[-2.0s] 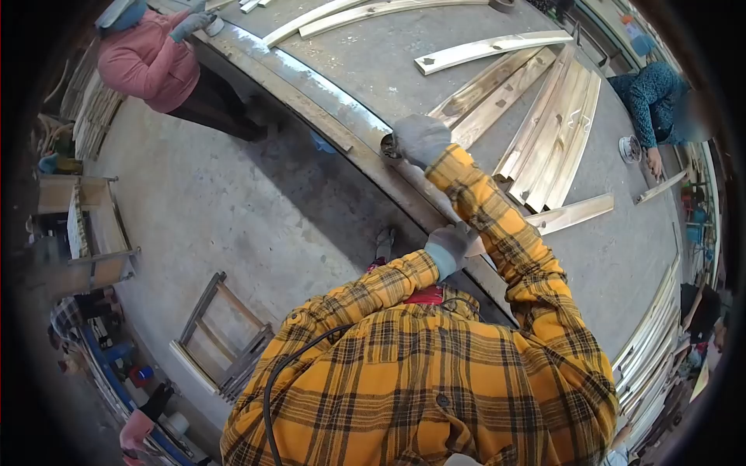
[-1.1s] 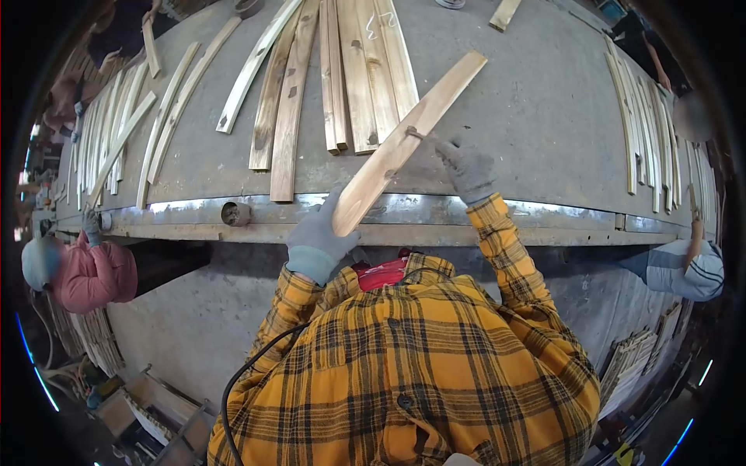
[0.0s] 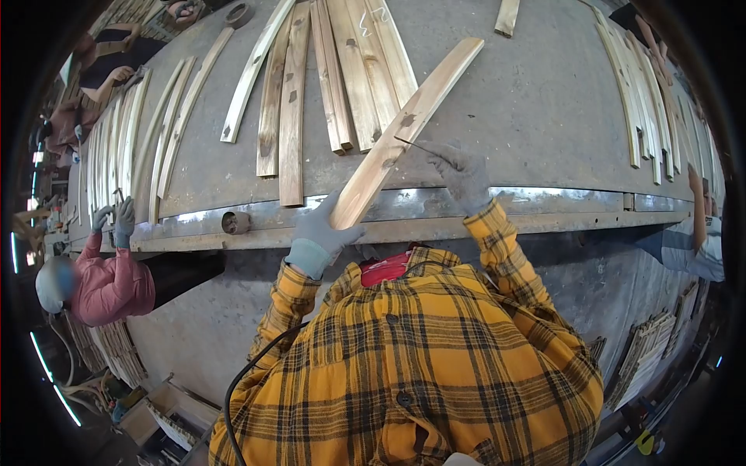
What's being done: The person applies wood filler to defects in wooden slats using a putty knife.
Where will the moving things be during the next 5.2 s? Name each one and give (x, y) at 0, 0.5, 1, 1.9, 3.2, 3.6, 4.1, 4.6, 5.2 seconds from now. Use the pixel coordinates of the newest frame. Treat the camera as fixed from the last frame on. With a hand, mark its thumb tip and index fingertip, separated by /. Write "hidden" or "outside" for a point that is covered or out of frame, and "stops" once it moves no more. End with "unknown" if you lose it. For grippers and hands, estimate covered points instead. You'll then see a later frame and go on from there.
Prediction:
putty knife: (415, 146) (436, 121) (400, 153) (563, 123) (499, 241) (503, 246) (500, 246) (433, 176) (399, 170)
tan knotted wooden slat: (404, 126) (400, 133) (397, 140) (585, 90) (608, 118) stops
pale knotted wooden slat: (394, 49) (394, 49) (394, 49) (394, 49) (385, 15) (372, 8) (372, 101) (349, 114) (323, 139)
left hand: (363, 231)/(336, 189) (363, 226)/(354, 197) (364, 227)/(355, 200) (505, 201)/(498, 175) (403, 80)/(386, 65) (391, 71)/(371, 67) (349, 181)/(353, 154) (328, 222)/(304, 177) (288, 221)/(311, 206)
right hand: (428, 162)/(421, 145) (444, 132)/(443, 117) (418, 172)/(413, 156) (556, 134)/(558, 122) (505, 237)/(500, 237) (504, 251)/(500, 246) (502, 255)/(498, 248) (445, 190)/(442, 173) (405, 178)/(413, 180)

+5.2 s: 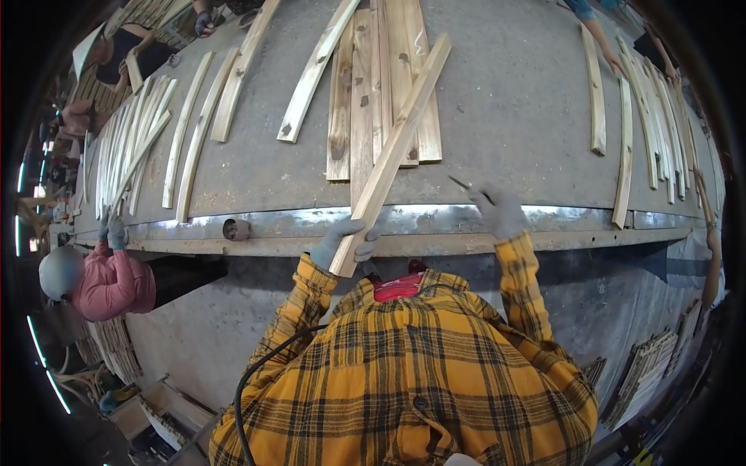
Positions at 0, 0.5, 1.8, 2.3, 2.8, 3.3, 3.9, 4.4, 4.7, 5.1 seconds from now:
putty knife: (464, 186) (498, 262) (426, 115) (409, 125) (357, 125) (261, 127) (233, 153) (413, 209) (412, 229) (389, 238)
small round can of wood filler: (235, 230) (235, 230) (235, 230) (235, 230) (235, 230) (235, 230) (224, 245) (346, 234) (371, 234) (368, 249)
pale knotted wooden slat: (394, 149) (418, 139) (292, 135) stops
wooden slat with chalk squiggle: (422, 76) (422, 76) (416, 73) (405, 66) (349, 71) (258, 98) (218, 130) stops
bunch of wooden slats: (365, 93) (365, 93) (371, 87) (367, 88) (323, 98) (247, 122) (206, 138) stops
left hand: (364, 225)/(381, 213) (372, 233)/(394, 218) (380, 142)/(352, 116) (370, 162)/(346, 150) (330, 170)/(304, 155) (247, 177)/(223, 171) (225, 248)/(209, 235) (330, 241)/(343, 222) (358, 243)/(383, 223) (354, 254)/(370, 235)
right hand: (471, 193)/(474, 196) (504, 270)/(502, 278) (412, 135)/(432, 131) (400, 138)/(421, 128) (351, 140)/(371, 124) (263, 145)/(278, 130) (230, 163)/(245, 148) (409, 226)/(412, 218) (412, 242)/(416, 236) (384, 253)/(391, 247)

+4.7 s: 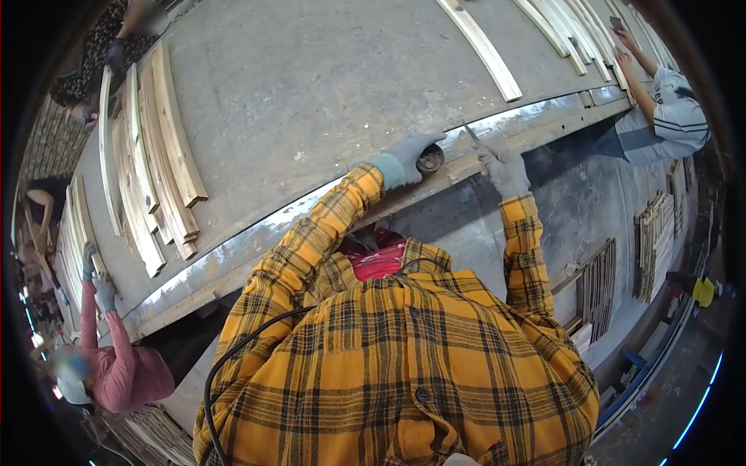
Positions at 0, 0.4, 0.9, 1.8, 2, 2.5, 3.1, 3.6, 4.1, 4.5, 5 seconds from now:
putty knife: (473, 136) (454, 153) (458, 132) (457, 147) (462, 148) (422, 118) (342, 141) (375, 134) (327, 143) (386, 118) (354, 113)
small round can of wood filler: (429, 158) (430, 175) (405, 116) (427, 164) (428, 161) (422, 175) stops
wooden slat with chalk squiggle: (175, 126) (175, 126) (175, 126) (175, 126) (175, 126) (168, 93) (203, 165) (232, 124) (239, 124) (270, 112) outside
left hand: (425, 173)/(445, 140) (422, 187)/(429, 159) (407, 131)/(407, 102) (420, 177)/(435, 151) (418, 178)/(435, 138) (217, 123)/(194, 120) (243, 256)/(256, 228) (242, 180)/(285, 175) (286, 217)/(302, 205) (268, 198)/(305, 216) (267, 169)/(269, 165)
right hand: (481, 149)/(478, 142) (458, 171)/(458, 163) (460, 152)/(463, 141) (466, 164)/(466, 157) (470, 168)/(471, 160) (441, 137)/(437, 125) (366, 151)/(362, 142) (396, 151)/(395, 140) (328, 159)/(327, 152) (377, 141)/(380, 128) (471, 14)/(472, 12)

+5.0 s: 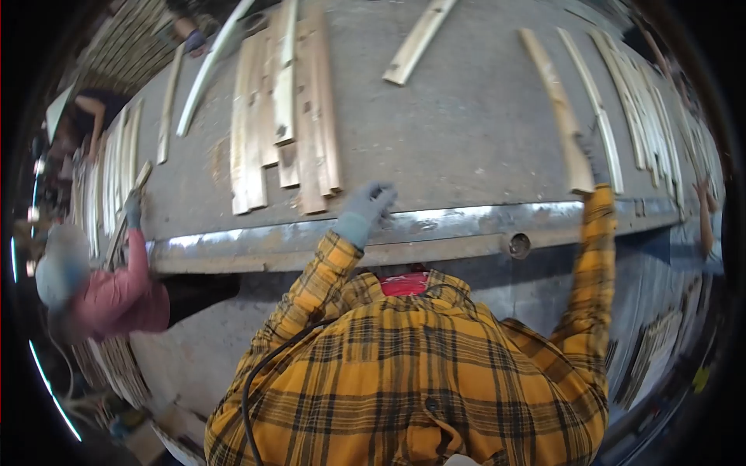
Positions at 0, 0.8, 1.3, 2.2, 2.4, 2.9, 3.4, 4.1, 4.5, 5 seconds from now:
putty knife: (473, 178) (436, 155) (409, 174) (403, 155) (474, 174) (501, 249) (485, 232) (432, 154) (426, 156) (436, 148)
wooden slat with chalk squiggle: (559, 107) (578, 85) stops
reddish-brown wooden slat: (326, 105) (341, 92) (378, 146) (372, 178) (367, 196) (382, 189) (365, 190) (345, 200) stops
left hand: (393, 191)/(387, 188) (359, 171)/(346, 156) (390, 242)/(375, 221) (312, 295)/(308, 262) (302, 312)/(301, 279) (310, 287)/(312, 252) (291, 283)/(286, 253) (267, 293)/(263, 272) (266, 287)/(260, 265) (262, 284)/(259, 262)
right hand: (577, 132)/(575, 128) (421, 171)/(427, 166) (391, 189)/(392, 193) (419, 167)/(414, 159) (493, 184)/(485, 172) (515, 255)/(518, 252) (501, 245)/(501, 245) (449, 174)/(447, 157) (440, 172)/(433, 155) (448, 166)/(442, 147)

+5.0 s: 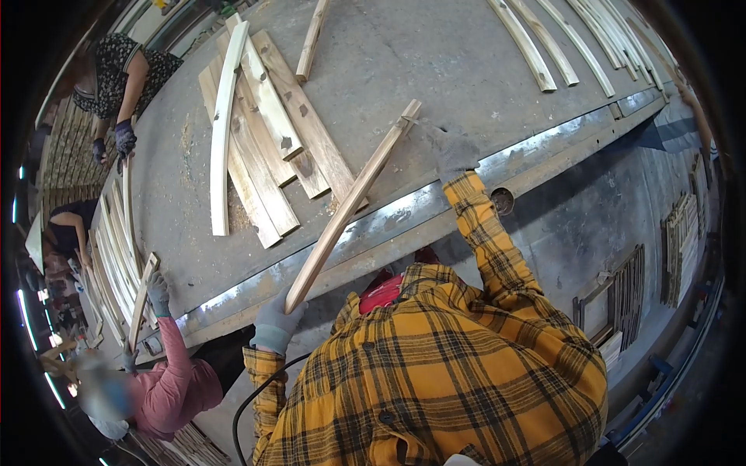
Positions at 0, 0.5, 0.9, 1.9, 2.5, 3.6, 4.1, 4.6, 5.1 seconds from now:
putty knife: (420, 125) (401, 141) (437, 152) (453, 110) (392, 137) (357, 139) (362, 131) (371, 139) (386, 152)
reddish-brown wooden slat: (352, 200) (346, 201) (380, 143) (427, 17) (427, 17) (427, 17) (427, 17) hidden hidden
whitish wooden slat: (223, 125) (223, 125) (223, 125) (222, 149) (333, 213) (311, 226) (311, 224) (306, 226) (322, 207)
left hand: (306, 304)/(295, 286) (301, 302)/(289, 283) (376, 181)/(380, 194) (248, 224)/(232, 200) (309, 320)/(316, 294) (272, 324)/(313, 300) (269, 323)/(311, 301) (264, 325)/(304, 300) (283, 323)/(307, 289)
right hand: (436, 137)/(425, 122) (416, 155)/(409, 145) (443, 168)/(441, 158) (463, 131)/(458, 119) (412, 147)/(406, 136) (378, 157)/(368, 138) (378, 146)/(370, 132) (376, 151)/(367, 132) (391, 170)/(397, 152)

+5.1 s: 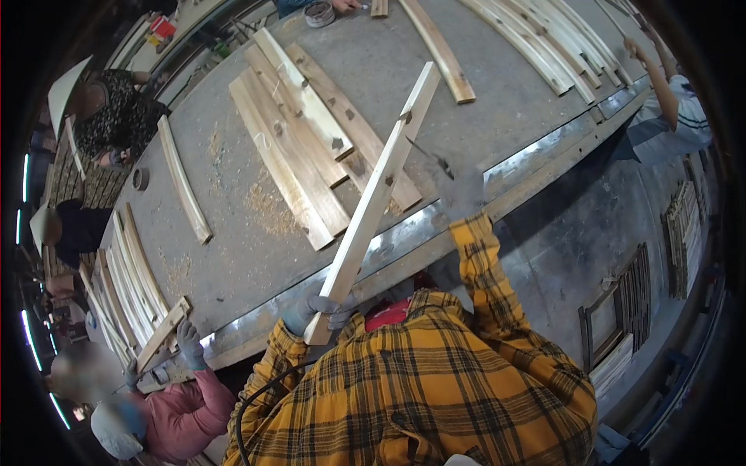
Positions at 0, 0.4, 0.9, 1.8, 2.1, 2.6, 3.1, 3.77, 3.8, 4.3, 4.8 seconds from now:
putty knife: (424, 151) (521, 92) (502, 129) (458, 205) (434, 224) (403, 196) (373, 206) (372, 193) (370, 191) (372, 192) (387, 208)
whitish wooden slat: (375, 196) (491, 103) (535, 104) stops
whitish wooden slat with dark end patch: (305, 93) (305, 93) (305, 93) (300, 161) (308, 190) (374, 205) (361, 204) (351, 212) (352, 211) (354, 205) (361, 206)
brown-streaked wooden slat: (441, 49) (441, 49) (427, 19) (416, 33) (416, 33) (416, 33) (416, 33) hidden hidden hidden hidden
left hand: (336, 305)/(357, 276) (487, 173)/(489, 175) (375, 160)/(365, 152) (321, 260)/(298, 241) (307, 313)/(291, 286) (308, 317)/(305, 280) (294, 319)/(291, 282) (291, 329)/(290, 292) (290, 328)/(290, 292) (292, 321)/(286, 288) (294, 308)/(269, 285)
right hand: (430, 165)/(432, 153) (494, 111)/(496, 102) (460, 75)/(476, 63) (476, 212)/(470, 203) (449, 232)/(447, 224) (429, 216)/(425, 203) (397, 229)/(377, 209) (397, 226)/(382, 198) (398, 224)/(384, 195) (392, 222)/(377, 194) (402, 231)/(399, 215)

